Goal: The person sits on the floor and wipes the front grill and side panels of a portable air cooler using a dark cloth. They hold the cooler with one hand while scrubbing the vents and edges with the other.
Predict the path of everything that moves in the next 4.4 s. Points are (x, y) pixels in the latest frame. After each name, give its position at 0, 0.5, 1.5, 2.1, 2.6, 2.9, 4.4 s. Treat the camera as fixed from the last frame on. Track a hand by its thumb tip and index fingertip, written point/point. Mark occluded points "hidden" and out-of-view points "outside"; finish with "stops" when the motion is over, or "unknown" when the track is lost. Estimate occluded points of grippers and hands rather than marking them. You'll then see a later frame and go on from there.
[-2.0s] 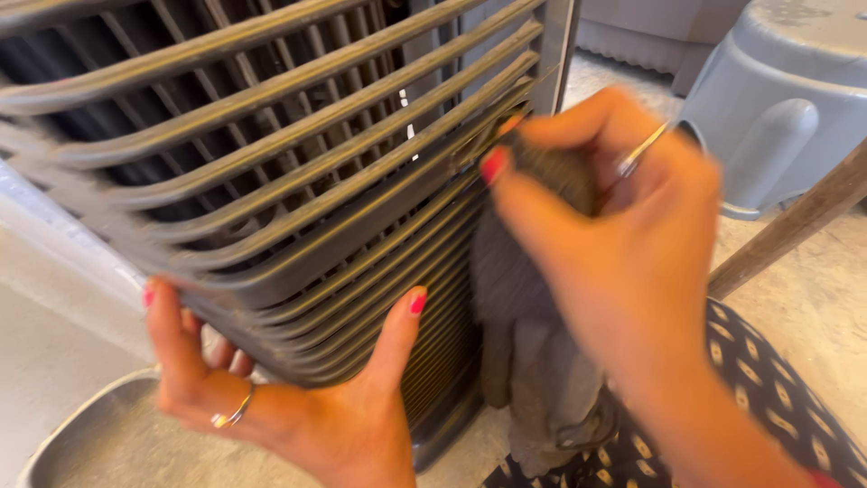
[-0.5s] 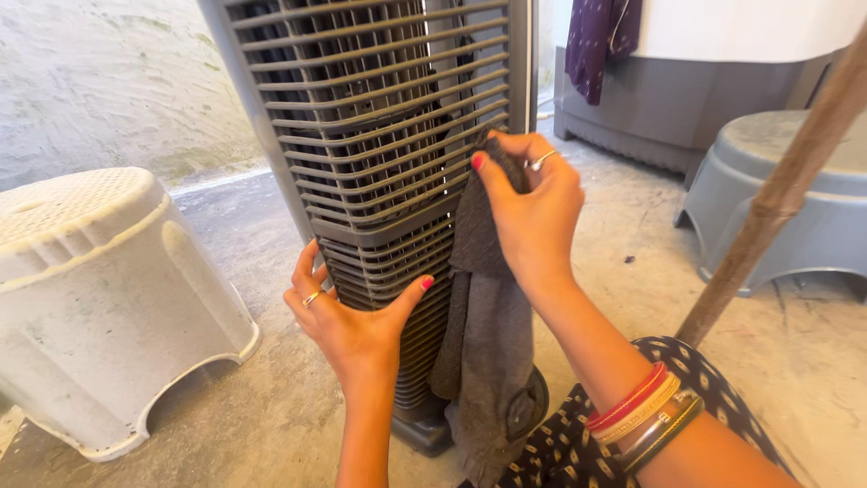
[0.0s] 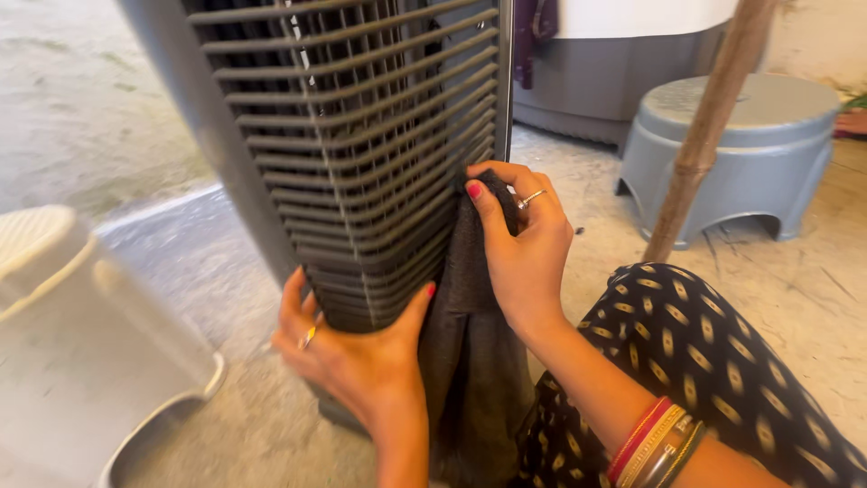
dark grey cloth: (474, 339) (489, 284) (487, 265) (486, 271) (442, 252) (469, 266) (475, 238)
dark grey tower air cooler: (359, 176) (335, 186) (356, 175) (331, 175) (335, 193) (344, 197) (351, 208)
left hand: (423, 289)/(298, 276) (428, 267)/(321, 275) (463, 245)/(344, 250) (421, 151)/(265, 129) (425, 208)/(315, 219) (432, 237)/(345, 231) (435, 247)/(358, 240)
right hand: (468, 187)/(470, 172) (443, 154)/(445, 147) (465, 144)/(465, 139) (473, 167)/(471, 163) (426, 210)/(426, 202) (450, 178)/(449, 177) (454, 148)/(486, 122)

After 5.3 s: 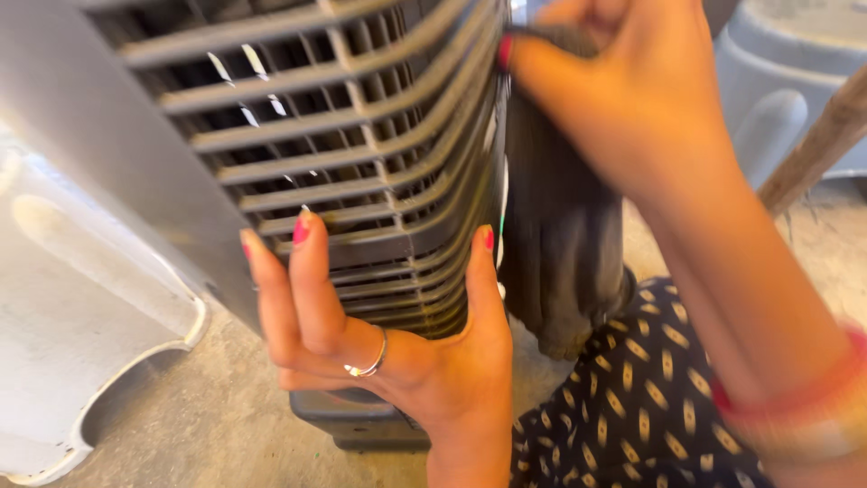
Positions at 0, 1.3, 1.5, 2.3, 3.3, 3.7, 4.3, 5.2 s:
dark grey cloth: (562, 210) (396, 403) (360, 419) (389, 391) (347, 297) outside outside outside
dark grey tower air cooler: (325, 183) (217, 278) stops
left hand: (474, 225)/(297, 238) (270, 237)/(264, 245) (220, 232)/(221, 236) (216, 201)/(128, 276) (268, 231)/(162, 300) (302, 226)/(195, 287) (423, 252)/(338, 309) (384, 265)/(322, 308)
right hand: (511, 67)/outside (331, 265)/(333, 212) (320, 325)/(294, 246) (342, 331)/(317, 272) (329, 317)/(327, 271) (353, 320)/(367, 271) (414, 327)/(418, 289) (430, 383)/(432, 320)

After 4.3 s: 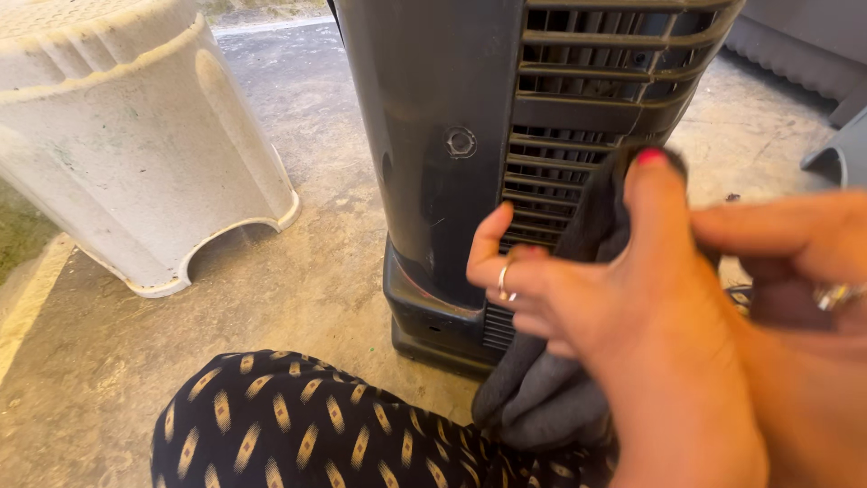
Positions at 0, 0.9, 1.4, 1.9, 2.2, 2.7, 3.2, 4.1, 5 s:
dark grey cloth: (555, 366) (517, 367) (515, 362) (492, 354) (561, 367) (589, 344) (603, 233) (684, 252) outside
left hand: (639, 148)/(495, 202) (597, 151)/(478, 199) (582, 163)/(453, 195) (555, 153)/(445, 203) (620, 168)/(483, 206) (522, 237)/(425, 255) (573, 153)/(570, 135) (640, 104)/(648, 75) (849, 212)/(806, 164)
right hand: (613, 214)/(642, 172) (592, 279)/(608, 223) (586, 268)/(622, 223) (573, 264)/(611, 219) (603, 272)/(642, 230) (571, 301)/(589, 267) (621, 155)/(643, 128) (692, 130)/(714, 89) outside

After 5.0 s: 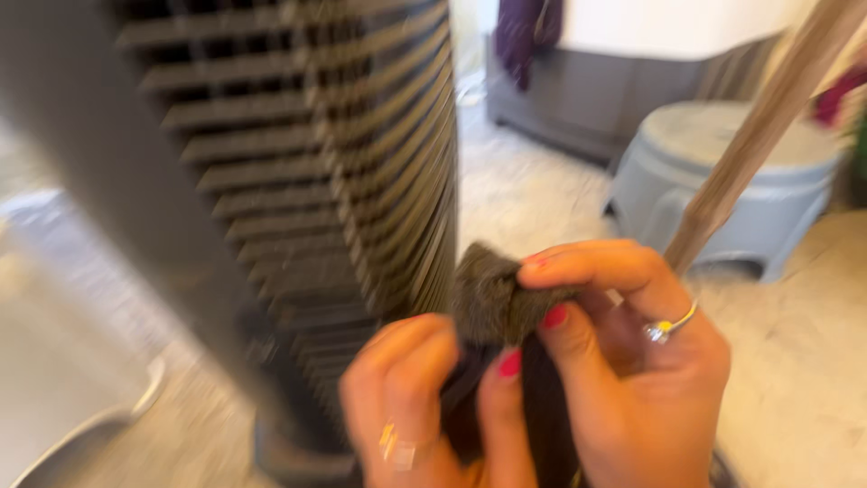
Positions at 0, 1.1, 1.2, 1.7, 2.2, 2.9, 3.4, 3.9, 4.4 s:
dark grey cloth: (522, 339) (505, 283) (523, 281) (523, 365) outside outside outside (480, 418) (517, 382)
left hand: (502, 354)/(461, 332) (416, 235)/(374, 251) (425, 247)/(392, 271) (489, 429)/(456, 455) (458, 476)/outside (460, 390)/(464, 392) (428, 405)/(421, 437) (457, 448)/(429, 406) (451, 437)/(425, 422)
right hand: (550, 312)/(552, 282) (603, 229)/(598, 246) (621, 202)/(602, 230) (561, 263)/(538, 280) (550, 354)/(507, 379) (487, 454)/(488, 462) (473, 487)/(441, 455) (560, 360)/(542, 349) (623, 297)/(599, 277)

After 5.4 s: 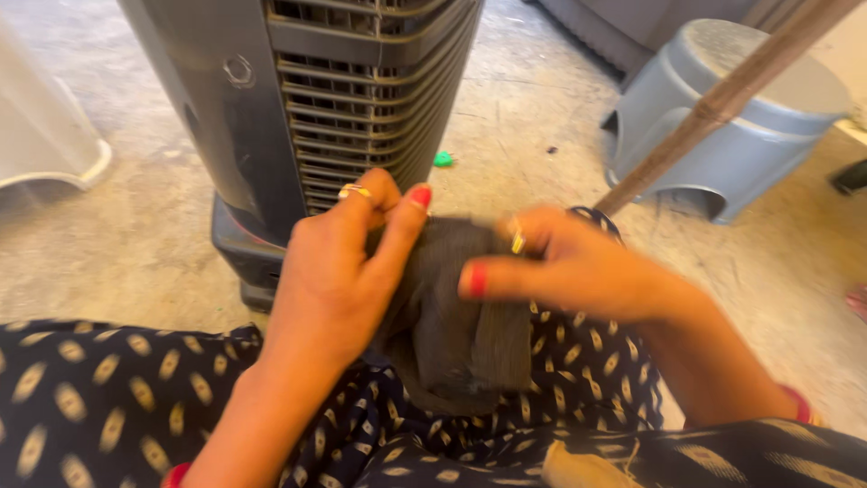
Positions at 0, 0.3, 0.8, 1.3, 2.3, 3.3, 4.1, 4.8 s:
dark grey cloth: (454, 319) (463, 266) (435, 304) (440, 281) (428, 167) (422, 217) (451, 217) (432, 233)
dark grey tower air cooler: (312, 115) (312, 115) (312, 115) (312, 115) (312, 115) (281, 137) (333, 134) (316, 155)
left hand: (421, 199)/(395, 227) (414, 197)/(408, 221) (465, 234)/(450, 226) (445, 210)/(422, 204) (393, 230)/(349, 179) (371, 108)/(323, 51) (417, 179)/(407, 124) (393, 217)/(387, 161)
right hand: (472, 296)/(480, 293) (527, 225)/(498, 210) (469, 283)/(456, 245) (464, 286)/(457, 266) (399, 211)/(462, 109) (412, 184)/(455, 85) (499, 134)/(500, 73) (463, 165)/(466, 125)

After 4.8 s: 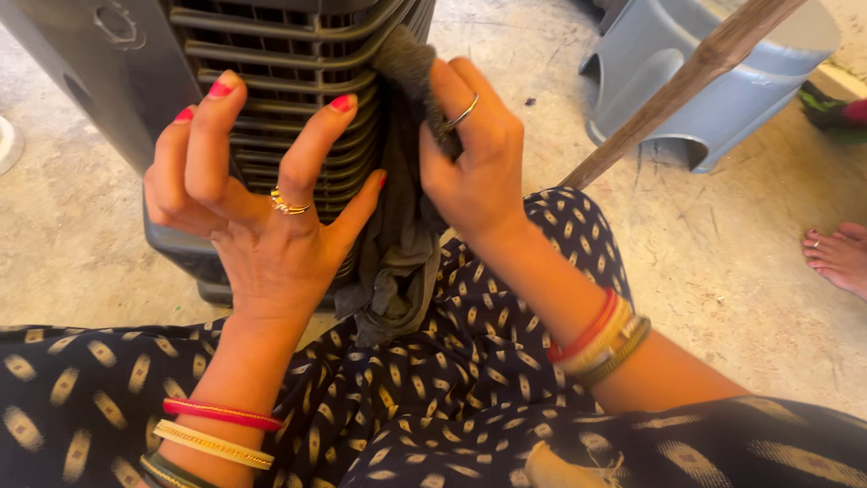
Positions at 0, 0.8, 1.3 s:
dark grey cloth: (400, 203) (360, 200) (413, 172)
dark grey tower air cooler: (251, 115) (209, 109) (254, 119)
left hand: (352, 187)/(337, 119) (327, 190)/(288, 130) (338, 190)/(312, 137)
right hand: (430, 122)/(431, 72) (382, 142)/(389, 80) (453, 21)/outside

